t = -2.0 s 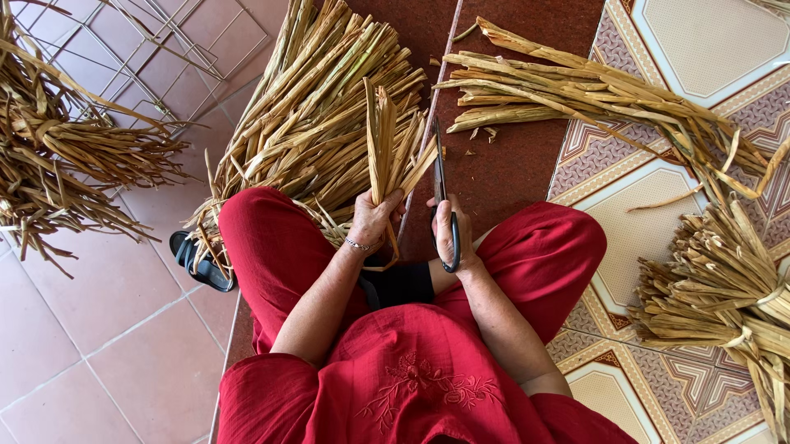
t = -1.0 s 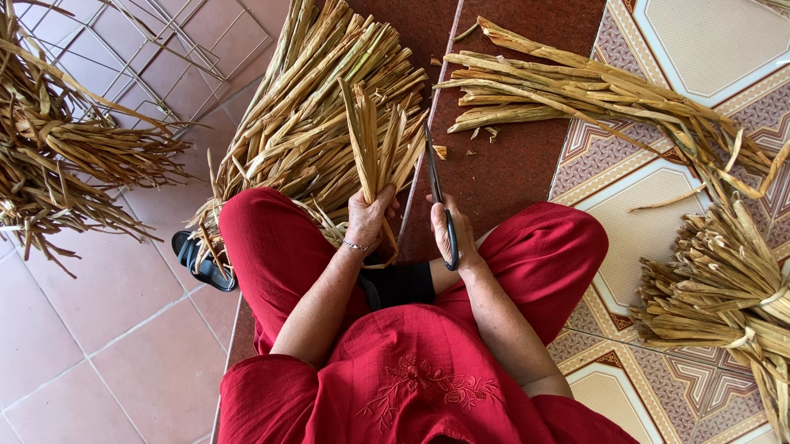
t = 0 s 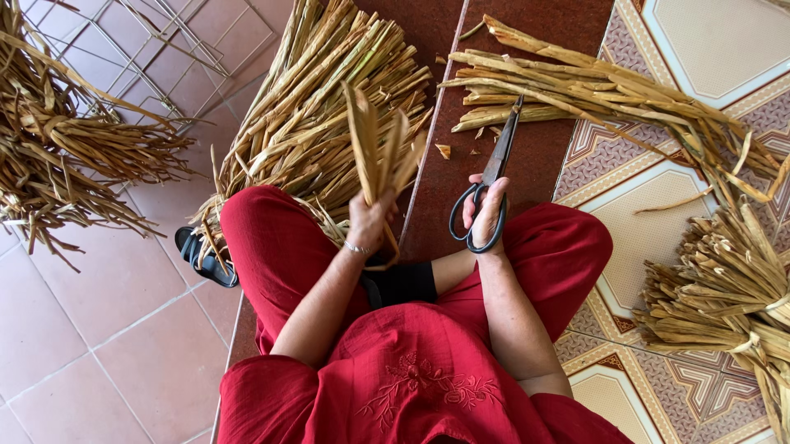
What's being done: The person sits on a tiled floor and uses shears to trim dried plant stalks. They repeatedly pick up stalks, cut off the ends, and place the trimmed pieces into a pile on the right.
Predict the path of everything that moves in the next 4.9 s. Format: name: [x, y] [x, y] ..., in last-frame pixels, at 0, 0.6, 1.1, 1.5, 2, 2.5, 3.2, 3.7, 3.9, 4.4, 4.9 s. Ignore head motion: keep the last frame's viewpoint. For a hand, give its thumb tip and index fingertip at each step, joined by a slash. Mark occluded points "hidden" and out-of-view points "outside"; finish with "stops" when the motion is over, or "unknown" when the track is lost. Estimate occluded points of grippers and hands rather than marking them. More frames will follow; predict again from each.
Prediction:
black-handled shears: [494, 176] [462, 173] [441, 197] [448, 199] [471, 205] [474, 206] [474, 190] [472, 173] [455, 185] [472, 194] [473, 204]
bunch of long dried stalks: [377, 175] [392, 147] [392, 143] [381, 136] [398, 168] [399, 170] [359, 130] [393, 133] [375, 125] [392, 161] [396, 165]
left hand: [391, 194]/[391, 190] [386, 164]/[383, 155] [381, 166]/[381, 154] [394, 149]/[392, 147] [413, 184]/[413, 182] [413, 191]/[414, 186] [373, 141]/[367, 139] [391, 160]/[386, 149] [387, 131]/[384, 121] [407, 178]/[406, 176] [409, 183]/[409, 180]
right hand: [506, 183]/[472, 182] [477, 193]/[451, 192] [435, 205]/[439, 209] [450, 203]/[445, 193] [475, 204]/[460, 186] [473, 202]/[460, 194] [483, 199]/[457, 193] [483, 197]/[454, 185] [444, 205]/[449, 188] [473, 195]/[457, 181] [464, 198]/[461, 190]

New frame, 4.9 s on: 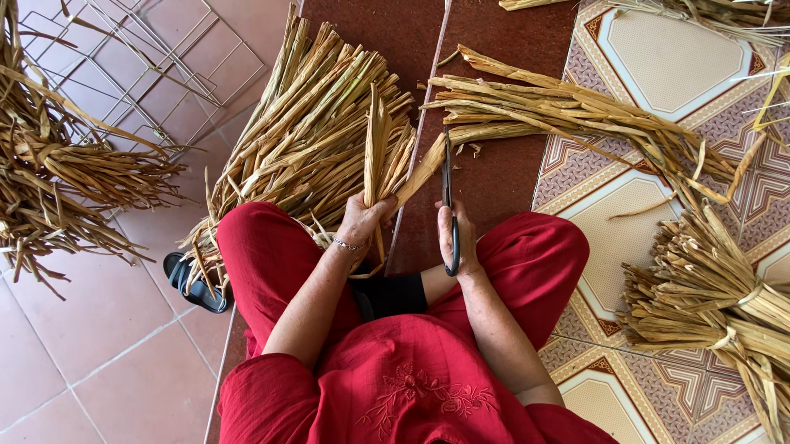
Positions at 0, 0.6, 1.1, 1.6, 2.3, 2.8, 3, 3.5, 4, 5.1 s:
black-handled shears: [448, 203] [443, 203] [450, 205] [451, 206] [468, 180] [495, 205] stops
bunch of long dried stalks: [380, 183] [388, 183] [390, 183] [386, 180] [353, 155] [415, 179] [428, 181] [438, 182] [452, 185] [458, 190]
left hand: [393, 199]/[393, 197] [401, 196]/[401, 194] [404, 200]/[402, 201] [396, 200]/[396, 194] [371, 167]/[371, 159] [423, 185]/[426, 176] [437, 195]/[434, 177] [437, 195]/[442, 193] [445, 213]/[443, 206] [457, 217]/[453, 194]
right hand: [445, 209]/[441, 203] [441, 211]/[432, 211] [453, 206]/[431, 211] [455, 201]/[434, 210] [454, 195]/[479, 174] [465, 188]/[466, 162] [445, 180]/[436, 177] [460, 172]/[453, 166] [453, 175]/[461, 154] [500, 159]/[490, 104]

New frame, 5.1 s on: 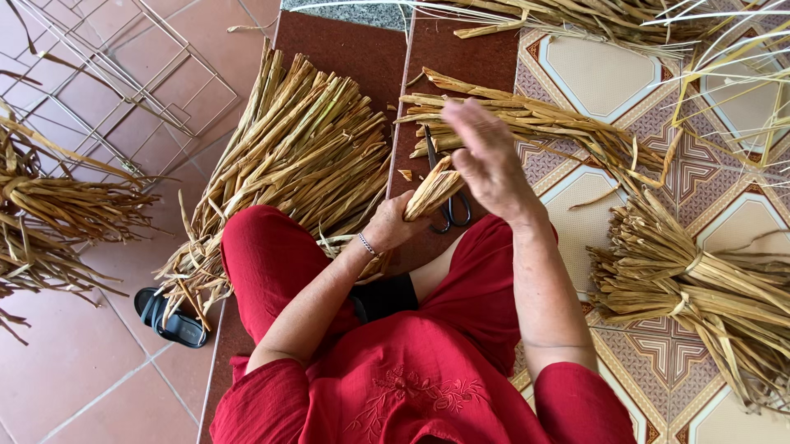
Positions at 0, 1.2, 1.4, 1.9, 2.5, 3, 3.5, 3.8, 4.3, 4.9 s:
bunch of long dried stalks: [426, 197] [540, 139] [561, 155] [574, 159] [572, 160] [526, 90] [239, 135] [274, 220] [239, 249] [331, 218]
left hand: [427, 222]/[422, 202] [429, 223]/[424, 176] [381, 214]/[374, 205] [400, 198]/[401, 179] [401, 219]/[395, 216] [482, 171]/[459, 79] [307, 130]/[308, 114] [260, 204]/[269, 199] [238, 240]/[241, 227] [396, 215]/[376, 163]
right hand: [456, 158]/[442, 113] [503, 136]/[493, 145] [596, 128]/[580, 137] [614, 133]/[602, 136] [637, 139]/[617, 143] [507, 72]/[497, 75] [383, 205]/[372, 138] [387, 220]/[372, 182] [371, 238]/[368, 226] [390, 175]/[392, 180]

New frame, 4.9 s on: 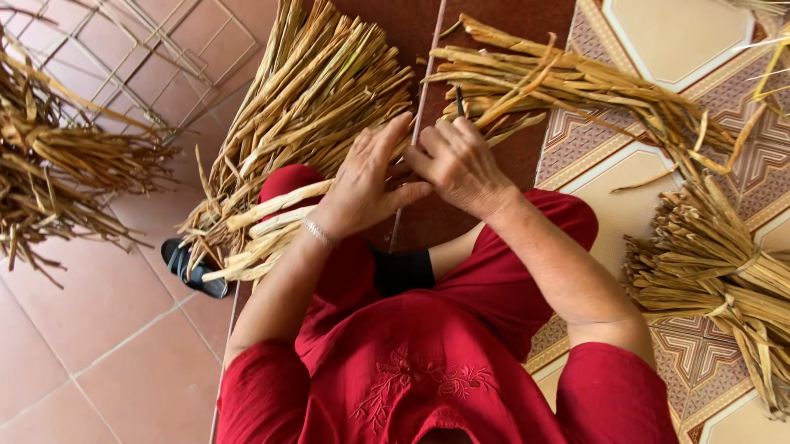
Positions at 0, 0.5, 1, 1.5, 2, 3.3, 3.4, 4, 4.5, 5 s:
black-handled shears: [462, 113] [462, 113] [466, 155] [486, 162] [466, 177] [475, 181] [489, 178] [473, 164] [485, 166] [459, 174]
bunch of long dried stalks: [352, 191] [333, 197] [327, 199] [319, 199] [321, 203] [321, 202] [314, 197] [303, 192] [291, 198] [275, 188]
left hand: [424, 195]/[406, 133] [408, 164]/[404, 167] [400, 162]/[401, 160] [400, 150]/[397, 147] [406, 167]/[402, 147] [399, 163]/[398, 143] [389, 156]/[391, 138] [340, 140]/[347, 133] [320, 141]/[330, 135] [269, 121]/[292, 96]
right hand: [420, 146]/[422, 152] [495, 138]/[525, 112] [463, 182]/[481, 165] [484, 185]/[481, 165] [453, 197]/[462, 174] [473, 191]/[458, 186] [494, 181]/[469, 180] [493, 157]/[451, 168] [498, 161]/[464, 170] [461, 174]/[445, 186]

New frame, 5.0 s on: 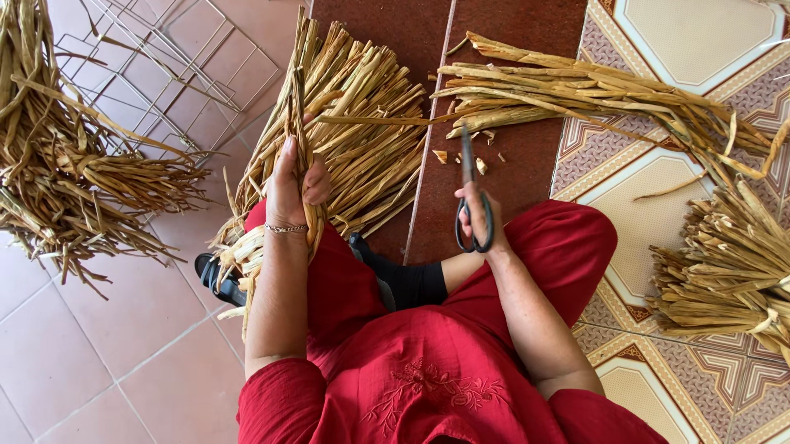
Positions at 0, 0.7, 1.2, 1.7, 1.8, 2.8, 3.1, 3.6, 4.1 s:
black-handled shears: [470, 187] [429, 190] [449, 183] [467, 180] [466, 174] stops
bunch of long dried stalks: [290, 203] [345, 219] [328, 186] [350, 176] [366, 188] [438, 195] [512, 162] [621, 93] [583, 79]
left hand: [285, 141]/[307, 116] [353, 170]/[382, 151] [329, 144]/[351, 115] [397, 138]/[394, 105] [444, 151]/[443, 119] [384, 247]/[371, 191] [386, 193]/[391, 172] [508, 120]/[525, 66] [421, 110]/[415, 93]
right hand: [473, 186]/[458, 198] [413, 186]/[439, 164] [439, 200]/[461, 180] [459, 208]/[479, 170] [437, 228]/[445, 179] [587, 151]/[564, 148] [674, 139]/[660, 127] [770, 116]/[758, 132] [515, 148]/[515, 141]

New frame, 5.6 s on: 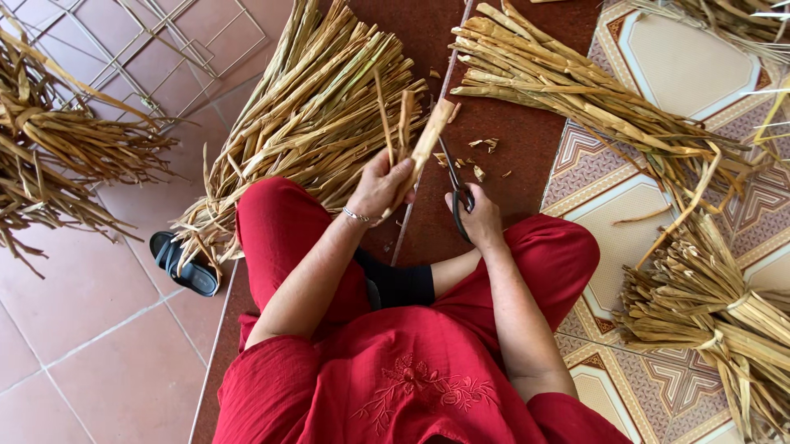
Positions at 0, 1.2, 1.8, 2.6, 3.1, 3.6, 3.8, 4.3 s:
black-handled shears: [457, 187] [475, 197] [474, 199] [466, 202] [468, 203] [469, 200] [473, 194] [499, 193]
small bunch of dried stalks: [405, 166] [422, 165] [422, 171] [417, 175] [423, 179] [426, 179] [427, 180] [439, 190]
left hand: [409, 162]/[410, 164] [425, 170]/[422, 170] [427, 172]/[425, 172] [418, 164]/[421, 166] [423, 172]/[426, 178] [426, 174]/[428, 178] [428, 178]/[429, 180] [429, 181]/[436, 185]
right hand: [445, 195]/[464, 182] [469, 203]/[462, 194] [469, 204]/[459, 204] [463, 208]/[453, 196] [463, 205]/[454, 199] [463, 202]/[449, 205] [467, 199]/[453, 199] [470, 190]/[470, 189]

